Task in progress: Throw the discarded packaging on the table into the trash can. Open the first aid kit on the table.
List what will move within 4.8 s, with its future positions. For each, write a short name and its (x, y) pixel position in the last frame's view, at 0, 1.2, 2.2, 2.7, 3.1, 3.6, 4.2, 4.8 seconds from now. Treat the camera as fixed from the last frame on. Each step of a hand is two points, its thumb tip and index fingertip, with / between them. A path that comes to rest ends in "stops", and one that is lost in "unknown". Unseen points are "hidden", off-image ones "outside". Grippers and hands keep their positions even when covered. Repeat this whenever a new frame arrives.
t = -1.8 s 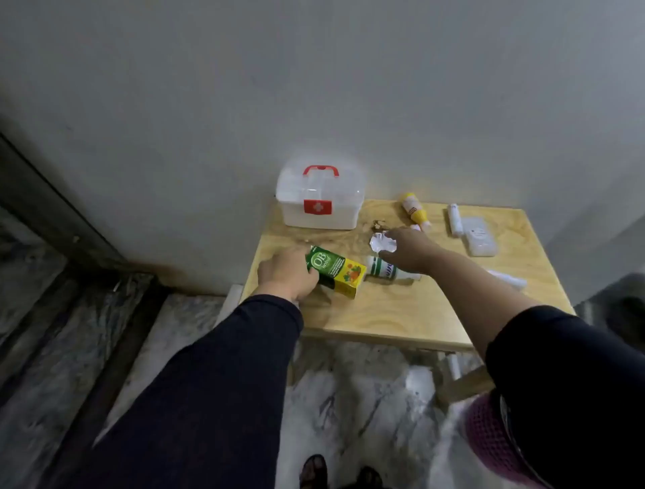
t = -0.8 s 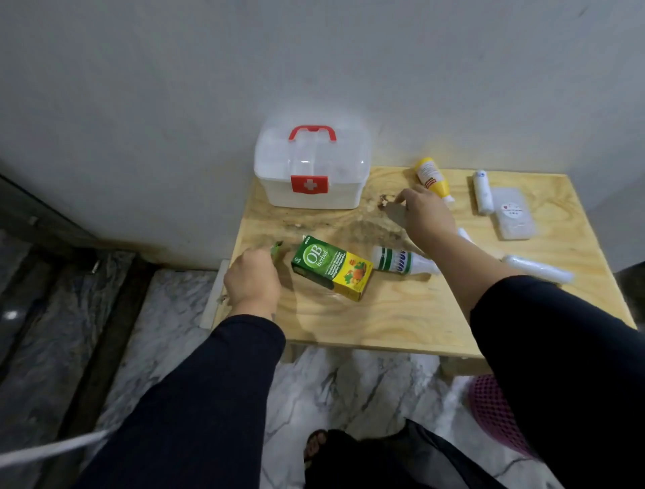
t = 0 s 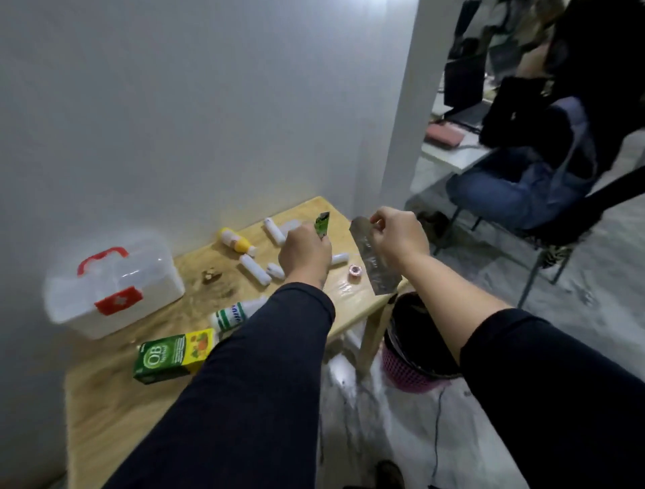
silver foil wrapper: (373, 256) (451, 312) hidden hidden hidden hidden hidden hidden
white first aid kit with clear lid: (114, 285) (114, 285) (114, 285) (114, 285) (114, 285) (111, 293) (99, 297) (97, 280)
left hand: (321, 232)/(315, 236) (443, 292)/(441, 288) (231, 278)/(236, 271) (93, 318)/(73, 285) (87, 315)/(64, 276) (76, 329)/(57, 285) (46, 304)/(27, 269) (5, 254)/(7, 218)
right hand: (375, 224)/(371, 221) (467, 293)/(465, 288) (277, 275)/(277, 257) (146, 295)/(128, 265) (137, 299)/(104, 265) (138, 309)/(113, 292) (116, 299)/(88, 294) (127, 319)/(114, 303)

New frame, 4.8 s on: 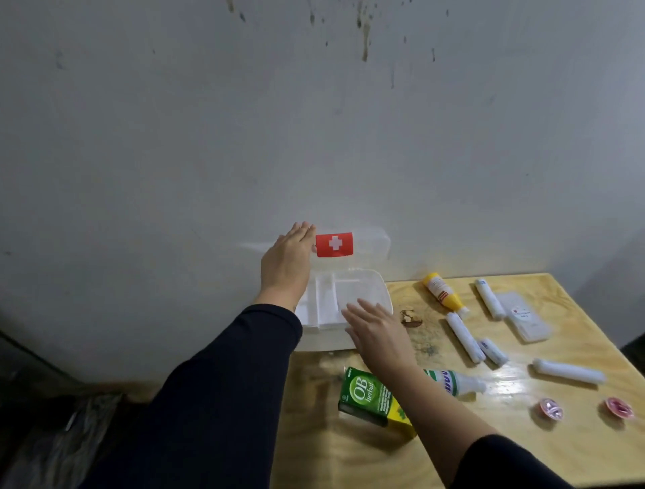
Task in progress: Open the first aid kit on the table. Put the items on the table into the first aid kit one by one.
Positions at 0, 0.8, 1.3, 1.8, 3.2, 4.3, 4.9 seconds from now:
green and yellow medicine box: (378, 401) (378, 401) (381, 403) (408, 382) (345, 308) (348, 318) (348, 318)
left hand: (296, 244)/(307, 214) (324, 240)/(306, 205) (328, 323)/(314, 295) (326, 327)/(315, 304) (326, 324)/(316, 300) (494, 308)/(481, 307) (491, 311)/(480, 307)
right hand: (348, 338)/(343, 317) (365, 351)/(350, 326) (376, 401)/(385, 362) (413, 403)/(422, 356) (340, 321)/(337, 293) (547, 330)/(550, 322) (545, 337)/(558, 331)

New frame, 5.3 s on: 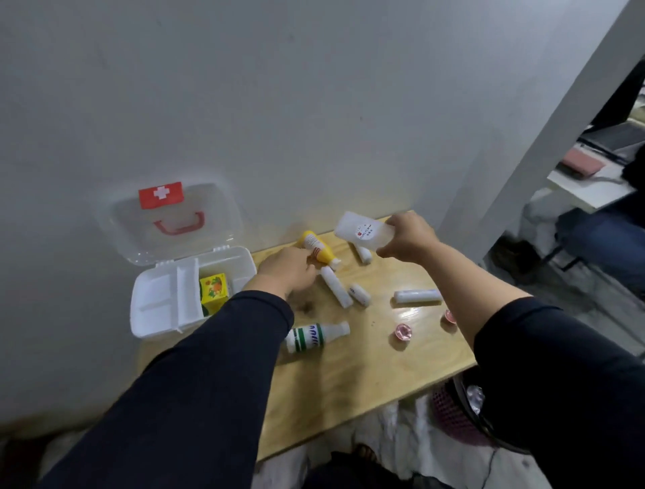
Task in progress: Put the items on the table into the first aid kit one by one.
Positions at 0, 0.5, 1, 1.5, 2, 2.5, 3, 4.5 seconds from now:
clear flat plastic packet: (364, 231) (234, 269) (212, 285) stops
white bottle with green label: (315, 336) (315, 336) (315, 336) (315, 336) (315, 336) (312, 326) (289, 273) (227, 272)
yellow bottle with white cap: (319, 249) (319, 249) (319, 249) (319, 249) (319, 249) (319, 249) (319, 249) (306, 245)
left hand: (310, 264)/(312, 260) (194, 313)/(163, 282) (185, 317)/(157, 291) (184, 317)/(155, 293) (186, 318)/(159, 299) (186, 318)/(160, 300) (186, 318)/(158, 297) (218, 249)/(207, 225)
right hand: (382, 253)/(387, 235) (257, 280)/(258, 255) (234, 284)/(229, 271) (222, 286)/(223, 258) (311, 332)/(315, 309) (322, 344)/(328, 325) (285, 260)/(291, 240) (299, 245)/(302, 237)

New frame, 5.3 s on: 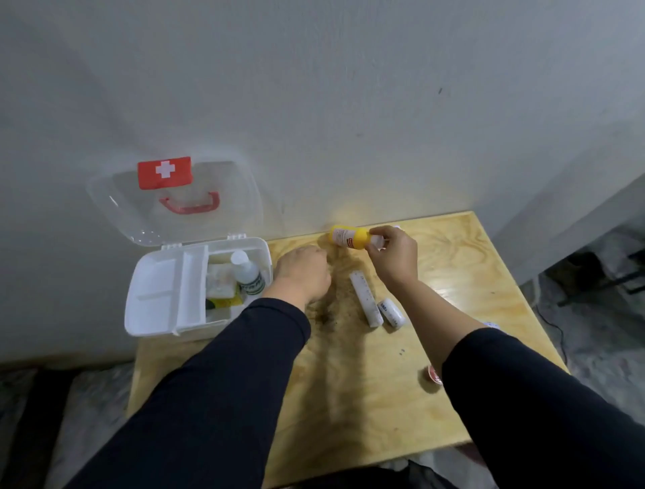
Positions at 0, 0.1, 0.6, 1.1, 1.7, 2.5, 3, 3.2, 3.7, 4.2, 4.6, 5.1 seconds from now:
yellow bottle with white cap: (355, 238) (357, 237) (296, 242) (234, 292) (247, 287) (251, 283) stops
white gauze roll: (397, 252) (397, 252) (397, 252) (397, 252) (397, 252) (397, 252) (396, 244) (384, 247) (341, 295) (328, 293) (269, 232) (189, 278)
white gauze roll: (366, 298) (366, 298) (366, 298) (366, 298) (366, 298) (366, 298) (366, 298) (366, 298) (360, 284) (324, 260) (286, 233) (209, 277)
left hand: (325, 266)/(319, 258) (324, 265)/(322, 255) (263, 290)/(280, 274) (192, 325)/(191, 296) (193, 323)/(189, 292) (200, 309)/(187, 281) (201, 312)/(189, 287) (200, 313)/(189, 288) (200, 314)/(188, 283) (198, 315)/(189, 284) (198, 312)/(180, 279) (193, 316)/(169, 281)
right hand: (372, 243)/(370, 233) (369, 235)/(365, 222) (300, 205)/(304, 186) (234, 284)/(234, 261) (246, 281)/(246, 255) (393, 271)/(392, 263) (402, 256)/(397, 240) (397, 263)/(390, 236) (350, 309)/(350, 282) (338, 297)/(335, 274) (262, 238)/(272, 209) (187, 289)/(187, 260)

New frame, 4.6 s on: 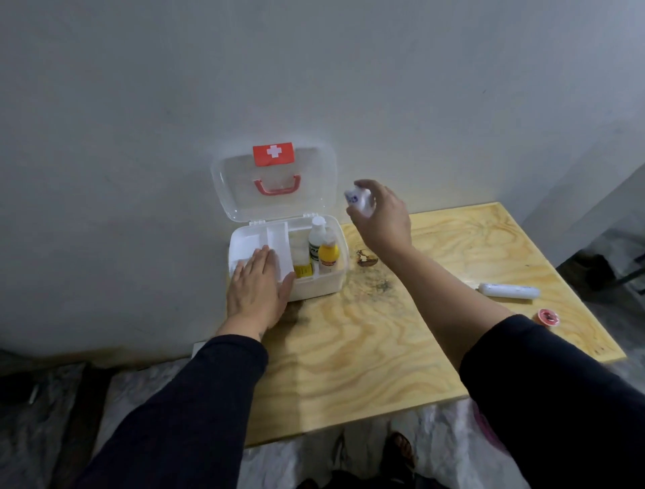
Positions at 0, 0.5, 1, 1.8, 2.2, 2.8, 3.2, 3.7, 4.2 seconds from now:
white gauze roll: (356, 199) (287, 239) (298, 256) (300, 261) stops
white gauze roll: (366, 203) (299, 242) (297, 247) (301, 255) stops
short white gauze roll: (443, 280) (443, 280) (443, 280) (443, 280) (443, 280) (443, 280) (425, 265) (297, 205) hidden
long white gauze roll: (509, 291) (509, 291) (509, 291) (509, 291) (492, 290) (449, 267) (420, 261) (306, 205) (257, 232)
left hand: (291, 270)/(269, 246) (286, 274)/(259, 249) (287, 273)/(261, 248) (330, 239)/(331, 227) (420, 275)/(417, 266) (411, 281)/(405, 275) (390, 284)/(388, 277) (280, 265)/(266, 246) (240, 274)/(228, 253)
right hand: (351, 203)/(357, 181) (286, 247)/(285, 225) (292, 264)/(293, 239) (379, 252)/(374, 233) (503, 292)/(487, 278) (452, 268)/(444, 253) (421, 262)/(416, 254) (293, 211)/(295, 193) (254, 238)/(264, 226)

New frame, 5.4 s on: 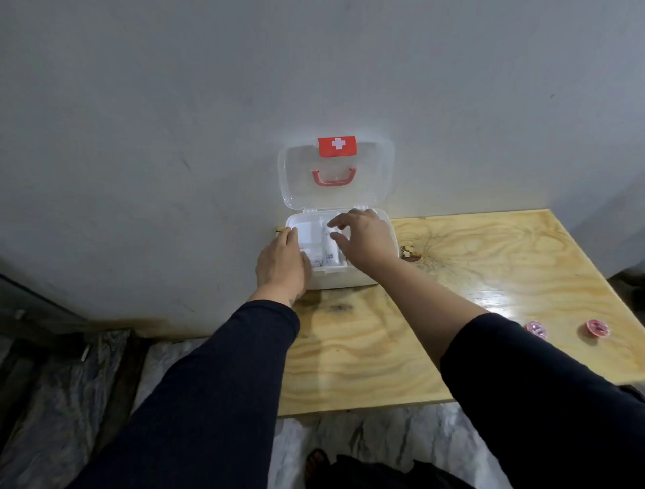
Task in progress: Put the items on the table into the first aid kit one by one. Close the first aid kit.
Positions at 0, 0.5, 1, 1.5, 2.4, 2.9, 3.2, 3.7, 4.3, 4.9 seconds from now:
white first aid kit with clear lid: (338, 217) (338, 217) (338, 217) (338, 217) (338, 217) (338, 217) (338, 217) (335, 236) (342, 247) (338, 229)
small red tape roll: (598, 329) (598, 329) (571, 328) hidden hidden (307, 218) stops
small red tape roll: (536, 330) (536, 330) (536, 330) (526, 326) (305, 220) (298, 237) (300, 237) (300, 237) hidden hidden
left hand: (300, 249)/(295, 232) (453, 269)/(454, 272) (501, 302)/(502, 306) (474, 300)/(475, 304) (307, 254)/(282, 225) (309, 258)/(288, 237) (307, 260)/(285, 237) (289, 230)/(261, 207) (336, 264)/(309, 219) (332, 245)/(310, 198)
right hand: (333, 230)/(329, 222) (512, 285)/(506, 280) (579, 328)/(563, 320) (520, 325)/(511, 316) (299, 225)/(293, 214) (296, 240)/(293, 221) (348, 168)/(329, 130) (358, 214)/(350, 191) (354, 274)/(362, 241) (354, 252)/(360, 216)

